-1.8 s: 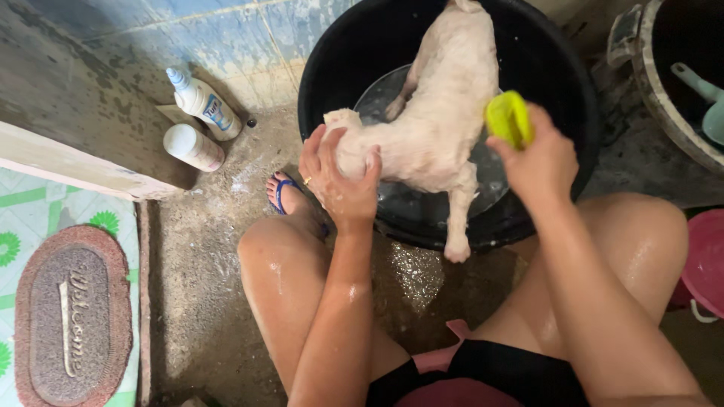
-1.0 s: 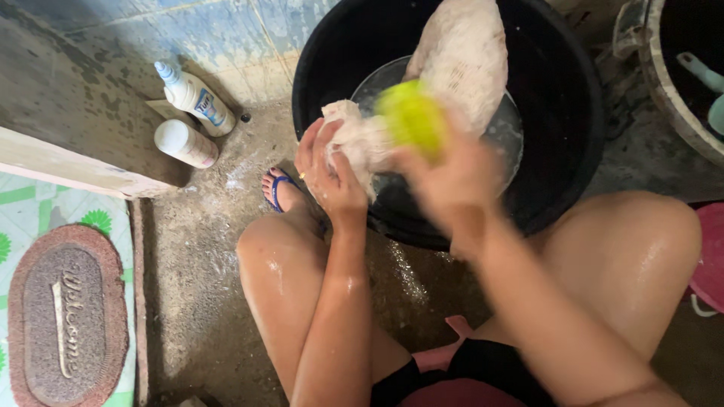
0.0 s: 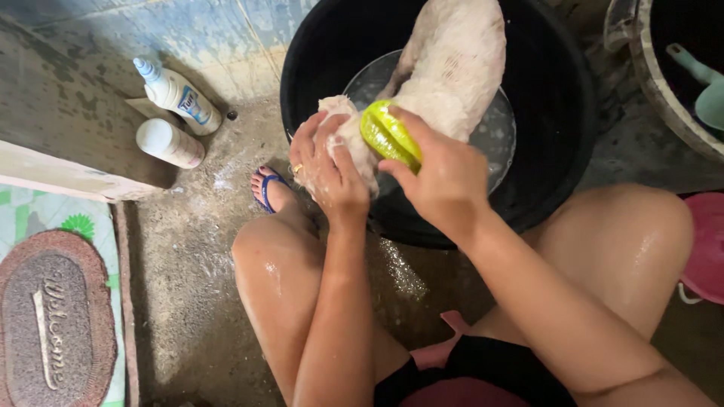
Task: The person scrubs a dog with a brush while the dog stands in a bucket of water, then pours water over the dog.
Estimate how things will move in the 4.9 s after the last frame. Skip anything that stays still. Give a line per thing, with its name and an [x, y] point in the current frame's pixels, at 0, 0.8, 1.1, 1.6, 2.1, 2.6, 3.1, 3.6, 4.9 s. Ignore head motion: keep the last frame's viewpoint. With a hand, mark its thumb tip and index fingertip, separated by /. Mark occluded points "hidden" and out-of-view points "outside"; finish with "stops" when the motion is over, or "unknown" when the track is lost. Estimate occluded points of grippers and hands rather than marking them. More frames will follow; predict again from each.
yellow-green scrub brush: [389, 136] [350, 132] [454, 68] [373, 118] [372, 146] outside outside [426, 24] outside
wet white dog: [450, 88] [434, 90] [418, 103] [435, 84] [436, 91] [425, 73] [422, 85] [427, 100] [416, 85]
left hand: [341, 141]/[342, 116] [319, 134]/[306, 120] [323, 135]/[311, 122] [325, 134]/[314, 120] [323, 134]/[318, 115] [413, 82]/[382, 72] [502, 72]/[494, 17] [428, 147]/[402, 75] [425, 143]/[430, 90]
right hand: [394, 157]/[415, 102] [351, 160]/[368, 100] [419, 117]/[451, 62] [381, 143]/[403, 84] [373, 166]/[391, 110] [513, 28]/outside [542, 2]/outside [429, 61]/[428, 5] outside

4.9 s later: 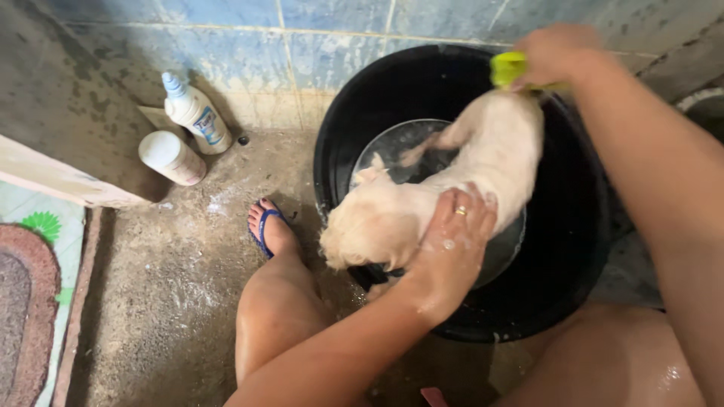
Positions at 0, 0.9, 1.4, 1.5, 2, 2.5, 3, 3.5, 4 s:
yellow-green scrub brush: [512, 71] [528, 96] [563, 121] [517, 111] [461, 207] [404, 150] [603, 191] [443, 114] [432, 193]
wet white dog: [475, 181] [500, 183] [500, 189] [521, 216] [531, 187] [540, 215] [519, 220] [495, 211] [546, 190]
left hand: [473, 238]/[488, 190] [500, 245]/[517, 202] [516, 264]/[559, 248] [501, 246]/[490, 209] [421, 226]/[388, 162] [426, 231]/[403, 171] [430, 234]/[419, 167] [443, 253]/[464, 194] [438, 252]/[468, 223]
right hand: [506, 99]/[508, 65] [517, 123]/[525, 97] [549, 156]/[573, 113] [511, 141]/[532, 89] [455, 237]/[455, 182] [408, 191]/[427, 125] [590, 224]/[602, 173] [438, 142]/[444, 88] [432, 226]/[429, 175]

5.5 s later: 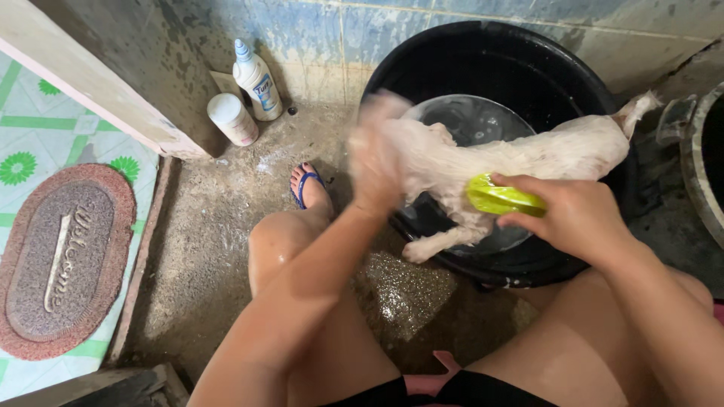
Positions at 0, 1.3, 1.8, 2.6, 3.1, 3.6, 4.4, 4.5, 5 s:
yellow-green scrub brush: [503, 197] [537, 177] [608, 109] [602, 110] outside outside [651, 116] [641, 104] [641, 64]
wet white dog: [503, 164] [517, 148] [478, 169] [499, 169] [510, 162] [455, 166] [506, 170] [510, 175] [510, 185]
left hand: [412, 167]/[395, 142] [465, 153]/[464, 120] [539, 195]/[549, 156] [522, 200]/[508, 147] [530, 193]/[536, 133] [629, 148]/[611, 130] [615, 51]/[640, 66] [619, 51]/[640, 65] [642, 49]/[660, 69]
right hand: [501, 224]/[494, 181] [541, 205]/[529, 165] [599, 150]/[619, 111] [582, 142]/[621, 106] [699, 119]/outside outside [657, 84]/[642, 91] [646, 83]/[637, 90] [655, 53]/[650, 55]

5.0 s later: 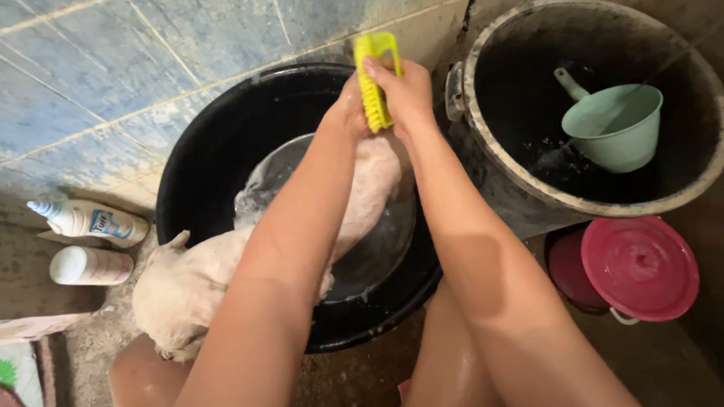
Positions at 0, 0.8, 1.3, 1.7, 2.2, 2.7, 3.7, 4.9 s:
yellow-green scrub brush: [376, 79] [487, 38] [502, 50] [440, 112] [382, 82] [485, 66] [403, 113] [407, 75]
wet white dog: [356, 215] [354, 216] [354, 219] [350, 212] [347, 219] [348, 223] [351, 231] [359, 230]
left hand: [380, 59]/[407, 65] [405, 88]/[413, 76] [390, 52]/[398, 84] [314, 22]/[353, 63] [256, 15]/[322, 13] [398, 135]/[424, 112] [380, 75]/[404, 100] [388, 80]/[419, 109]
right hand: [376, 68]/[380, 68] [492, 2]/[488, 2] [497, 31]/[503, 27] [425, 103]/[434, 96] [387, 66]/[385, 67] [469, 83]/[485, 47] [424, 140]/[393, 94] [428, 111]/[405, 64]

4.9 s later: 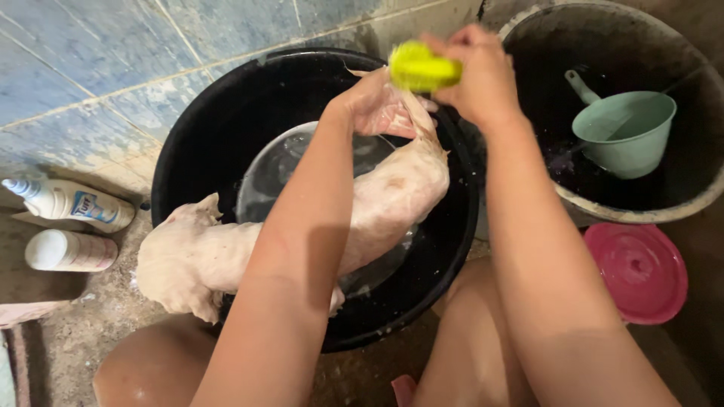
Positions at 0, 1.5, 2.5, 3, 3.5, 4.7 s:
yellow-green scrub brush: [424, 69] [486, 27] [558, 64] [446, 127] [455, 124] [448, 99]
wet white dog: [362, 226] [350, 215] [313, 219] [306, 214] [302, 225] [286, 247]
left hand: [402, 73]/[431, 105] [331, 7]/[406, 14] [482, 143]/[469, 138] [393, 100]/[417, 82] [403, 98]/[422, 93] [350, 262]/[329, 199]
right hand: [443, 108]/[424, 58] [459, 39]/[485, 14] [550, 40]/[565, 28] [442, 112]/[437, 126] [441, 110]/[441, 118] [440, 90]/[449, 83]

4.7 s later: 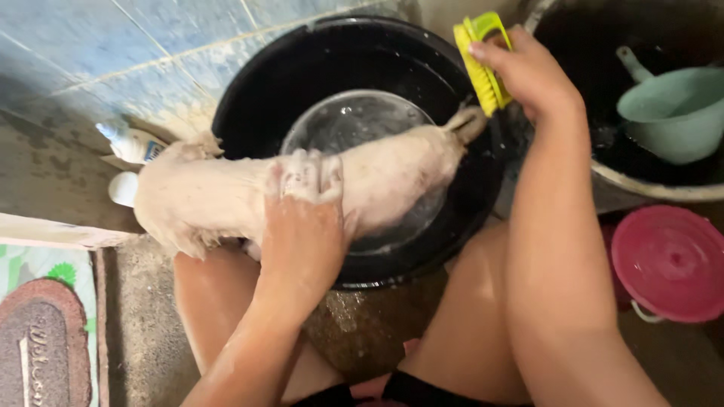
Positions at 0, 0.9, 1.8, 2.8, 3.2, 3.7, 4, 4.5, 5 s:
yellow-green scrub brush: [483, 61] [326, 142] [436, 151] [385, 164] [436, 166] [411, 128] [418, 119] [405, 151] [332, 66]
wet white dog: [311, 192] [270, 182] [270, 182] [244, 188] [242, 180] [248, 159] [281, 131] [303, 115] [294, 131]
left hand: [369, 211]/[353, 148] [389, 235]/[393, 213] [316, 212]/[321, 199] [214, 229]/[215, 207] [195, 190]/[194, 171] [133, 126]/[170, 101] [143, 26]/[160, 8] outside [251, 72]/[203, 51]
right hand: [475, 50]/[486, 46] [329, 181]/[346, 108] [412, 148]/[448, 124] [363, 180]/[405, 149] [418, 158]/[456, 146] [393, 134]/[411, 111] [407, 116]/[402, 118] [394, 136]/[388, 142] [325, 84]/[332, 73]

